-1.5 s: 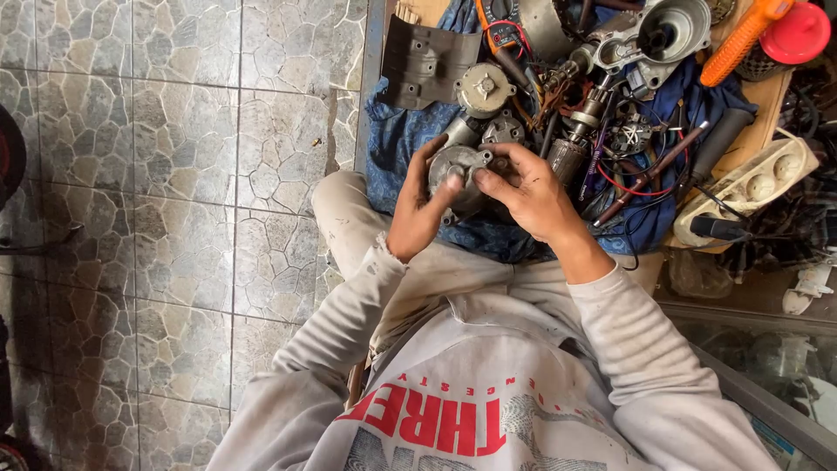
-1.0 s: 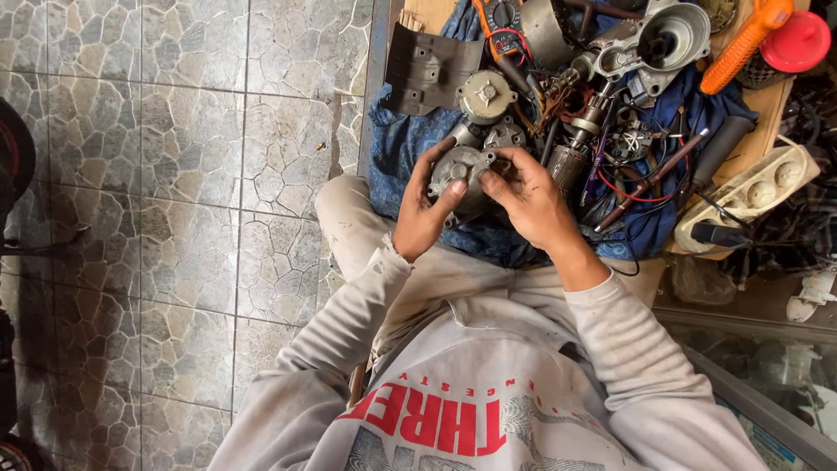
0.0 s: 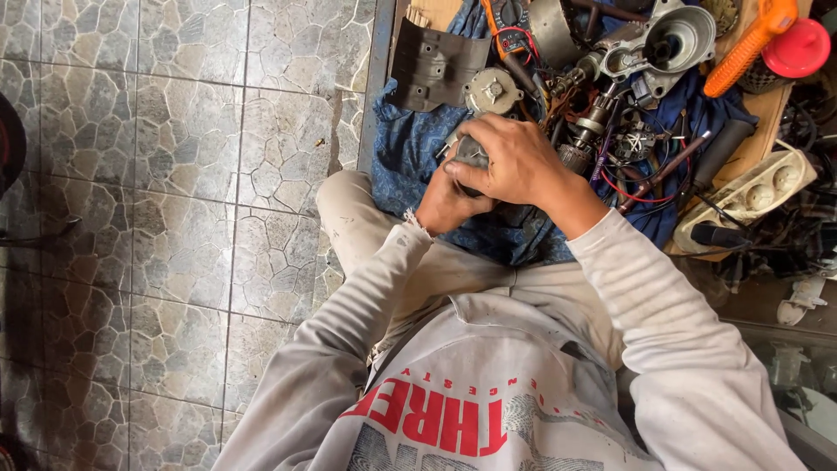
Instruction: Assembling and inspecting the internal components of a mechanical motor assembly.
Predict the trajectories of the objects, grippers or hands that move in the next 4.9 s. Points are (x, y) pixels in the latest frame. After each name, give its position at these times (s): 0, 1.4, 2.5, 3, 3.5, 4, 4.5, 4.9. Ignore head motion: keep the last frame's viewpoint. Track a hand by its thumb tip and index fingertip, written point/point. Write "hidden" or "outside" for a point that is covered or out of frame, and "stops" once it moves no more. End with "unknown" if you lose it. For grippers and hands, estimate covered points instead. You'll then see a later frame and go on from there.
starter motor body: (473, 186) (479, 181) (477, 183) (493, 185) (463, 204) (472, 196) (467, 195) (477, 189)
round grey end cap with two ears: (472, 157) (476, 160) (476, 161) (514, 97) (587, 93) (570, 94) stops
grey end cap with holes: (511, 138) (511, 138) (511, 138) (511, 138) (511, 138) (511, 138) (508, 140) (541, 132)
left hand: (499, 195)/(487, 151) (502, 193)/(486, 141) (519, 203)/(493, 153) (513, 212)/(492, 158) (485, 229)/(470, 175) (495, 221)/(475, 163) (493, 223)/(469, 161) (502, 217)/(475, 156)
right hand: (450, 168)/(460, 133) (458, 148)/(459, 133) (461, 193)/(461, 127) (492, 121)/(504, 55) (547, 110)/(591, 59) (499, 166)/(508, 125) (493, 152)/(523, 120) (567, 112)/(538, 121)

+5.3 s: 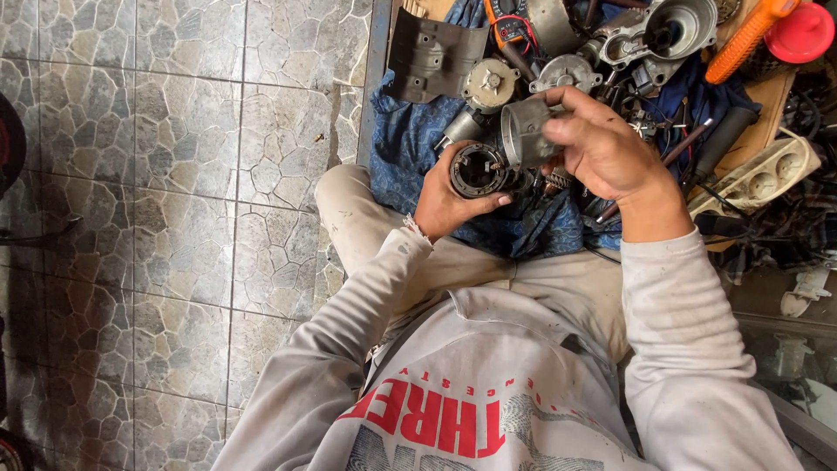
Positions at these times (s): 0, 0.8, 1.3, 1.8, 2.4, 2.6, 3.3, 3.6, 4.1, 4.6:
starter motor body: (479, 171) (474, 170) (473, 177) (474, 178) (472, 186) stops
grey end cap with holes: (530, 133) (484, 131) (480, 147) (476, 150) (462, 168) (461, 168) (463, 168) (467, 167) (464, 170) (441, 195)
left hand: (505, 200)/(478, 147) (504, 189)/(477, 143) (505, 188)/(481, 136) (502, 189)/(478, 142) (463, 163)/(463, 146) (462, 158)/(462, 152) (467, 161)/(467, 148) (470, 164)/(468, 147) (467, 174)/(465, 148) (443, 197)/(451, 166)
right hand: (549, 127)/(532, 107) (461, 140)/(499, 105) (464, 157)/(491, 115) (463, 166)/(480, 124) (462, 207)/(477, 144) (461, 207)/(476, 148) (475, 173)/(474, 140) (478, 172)/(480, 128) (480, 180)/(484, 133) (549, 128)/(545, 118)

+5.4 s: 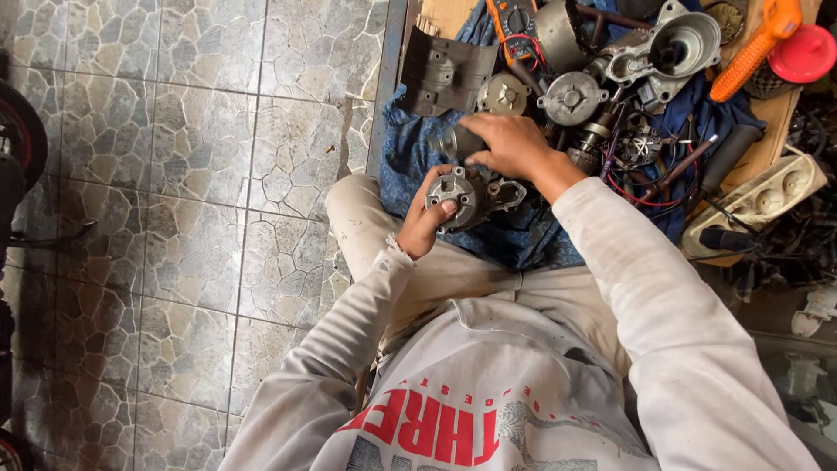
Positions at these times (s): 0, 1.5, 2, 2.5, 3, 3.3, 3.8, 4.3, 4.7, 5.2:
starter motor body: (479, 199) (492, 195) (490, 199) (488, 194) (488, 177) (478, 177) (482, 180) (482, 176) (479, 176) (471, 186)
grey end cap with holes: (450, 200) (473, 178) (477, 179) (477, 163) hidden hidden hidden hidden hidden hidden
cylindrical metal solenoid: (463, 140) (547, 185) (533, 182) (529, 179) (523, 171) (511, 171) (518, 169) stops
left hand: (454, 205)/(462, 173) (478, 182)/(490, 160) (478, 182)/(488, 159) (493, 179)/(501, 137) (506, 188)/(495, 156) (492, 190)/(490, 153) (500, 182)/(499, 159) (501, 181)/(498, 157) (497, 181)/(492, 163) (505, 175)/(495, 159)
right hand: (468, 160)/(457, 121) (551, 211)/(534, 170) (534, 211)/(519, 160) (510, 205)/(516, 157) (506, 201)/(508, 150) (492, 199)/(495, 153) (493, 199)/(500, 153) (490, 199)/(498, 152) (490, 200)/(498, 151) (494, 192)/(500, 143)

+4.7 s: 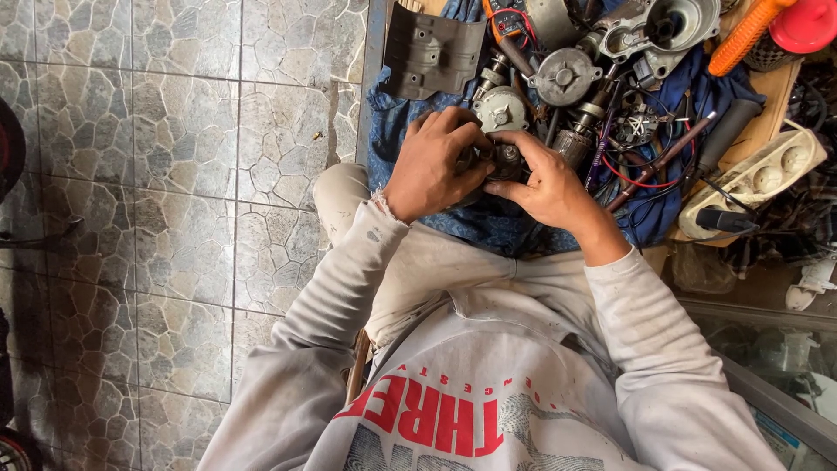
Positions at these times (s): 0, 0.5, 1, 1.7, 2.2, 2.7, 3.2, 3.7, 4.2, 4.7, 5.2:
starter motor body: (471, 165) (463, 176) (455, 186) (442, 187) (460, 185) (463, 182) (462, 182) (463, 183) (485, 196) stops
cylindrical metal solenoid: (506, 157) (509, 155) (486, 155) (454, 142) (458, 139) (457, 139) (455, 139) (457, 139) hidden hidden hidden
dark curved metal shield: (433, 54) (433, 54) (433, 54) (433, 54) (433, 54) (433, 54) (432, 53) (447, 16) (462, 141) (451, 158) (447, 163)
left hand: (489, 169)/(484, 150) (497, 163)/(486, 147) (459, 149)/(464, 137) (415, 134)/(421, 125) (417, 142)/(425, 134) (458, 178)/(426, 133) (455, 178)/(424, 132) (455, 178)/(423, 131) (438, 216)/(401, 124) (413, 170)/(405, 160) (416, 171)/(400, 182)
right hand: (483, 190)/(489, 138) (487, 180)/(492, 129) (466, 183)/(479, 126) (448, 181)/(458, 129) (459, 167)/(472, 124) (455, 91)/(462, 72) (468, 55)/(470, 36) (467, 45)/(476, 35) (486, 84)/(482, 81) (456, 104)/(457, 110) (445, 139)/(456, 107)

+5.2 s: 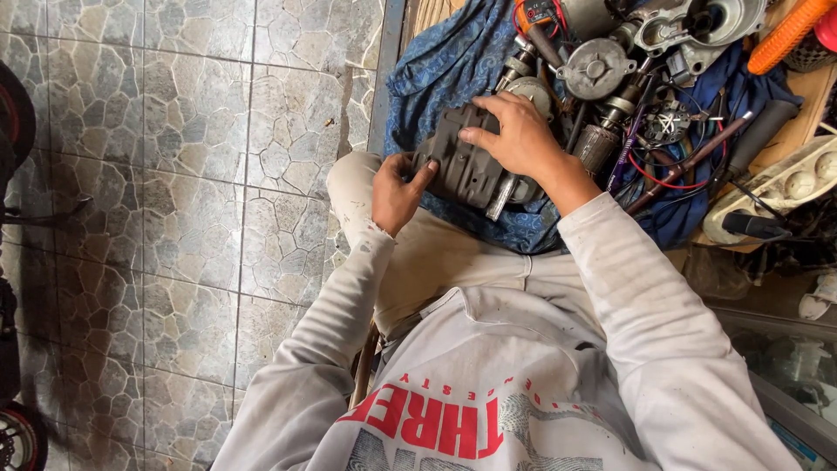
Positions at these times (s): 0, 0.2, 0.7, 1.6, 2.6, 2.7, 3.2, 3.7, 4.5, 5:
purple toothbrush: (638, 126) (638, 126) (638, 126) (630, 129) (524, 143) (503, 195) (518, 139) (490, 167) (503, 144) (496, 185)
left hand: (432, 164)/(415, 175) (436, 163)/(400, 150) (486, 182)/(439, 109) (467, 161)/(439, 109) (478, 191)/(443, 107) (476, 193)/(447, 108) (450, 170)/(412, 106) (425, 151)/(423, 137) (426, 152)/(416, 148) (433, 156)/(415, 147)
right hand: (464, 132)/(477, 99) (461, 135)/(474, 100) (558, 127)/(556, 112) (612, 163)/(633, 145) (543, 164)/(533, 146) (523, 200)/(510, 189) (537, 160)/(527, 141) (515, 181)/(498, 171) (524, 166)/(513, 149) (518, 194)/(504, 189)

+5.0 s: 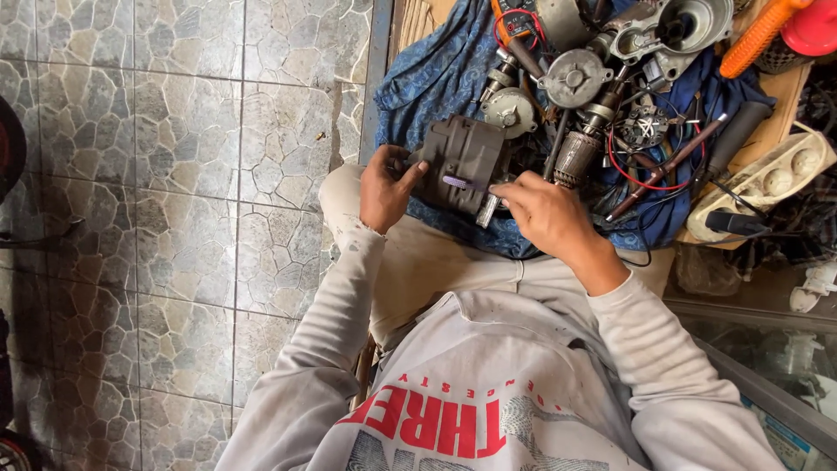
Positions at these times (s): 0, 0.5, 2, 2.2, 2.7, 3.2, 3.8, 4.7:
starter motor body: (488, 204) (484, 207) (499, 191) (504, 191) (498, 196) stops
purple toothbrush: (487, 191) (470, 170) (540, 201) (609, 128) (516, 186) (660, 98) (619, 116) hidden
wide metal cylinder housing: (561, 22) (561, 22) (561, 22) (561, 22) (561, 22) (561, 22) (561, 22) outside
left hand: (424, 164)/(406, 156) (423, 164)/(405, 157) (501, 191)/(473, 127) (504, 198)/(475, 128) (496, 195)/(458, 119) (488, 200)/(450, 119) (445, 168)/(412, 138) (452, 183)/(408, 141)
right hand: (509, 199)/(495, 194) (497, 184)/(482, 179) (559, 211)/(548, 191) (622, 156)/(616, 136) (539, 201)/(520, 187) (644, 147)/(663, 109) (532, 173)/(540, 145) (544, 32)/(559, 0)

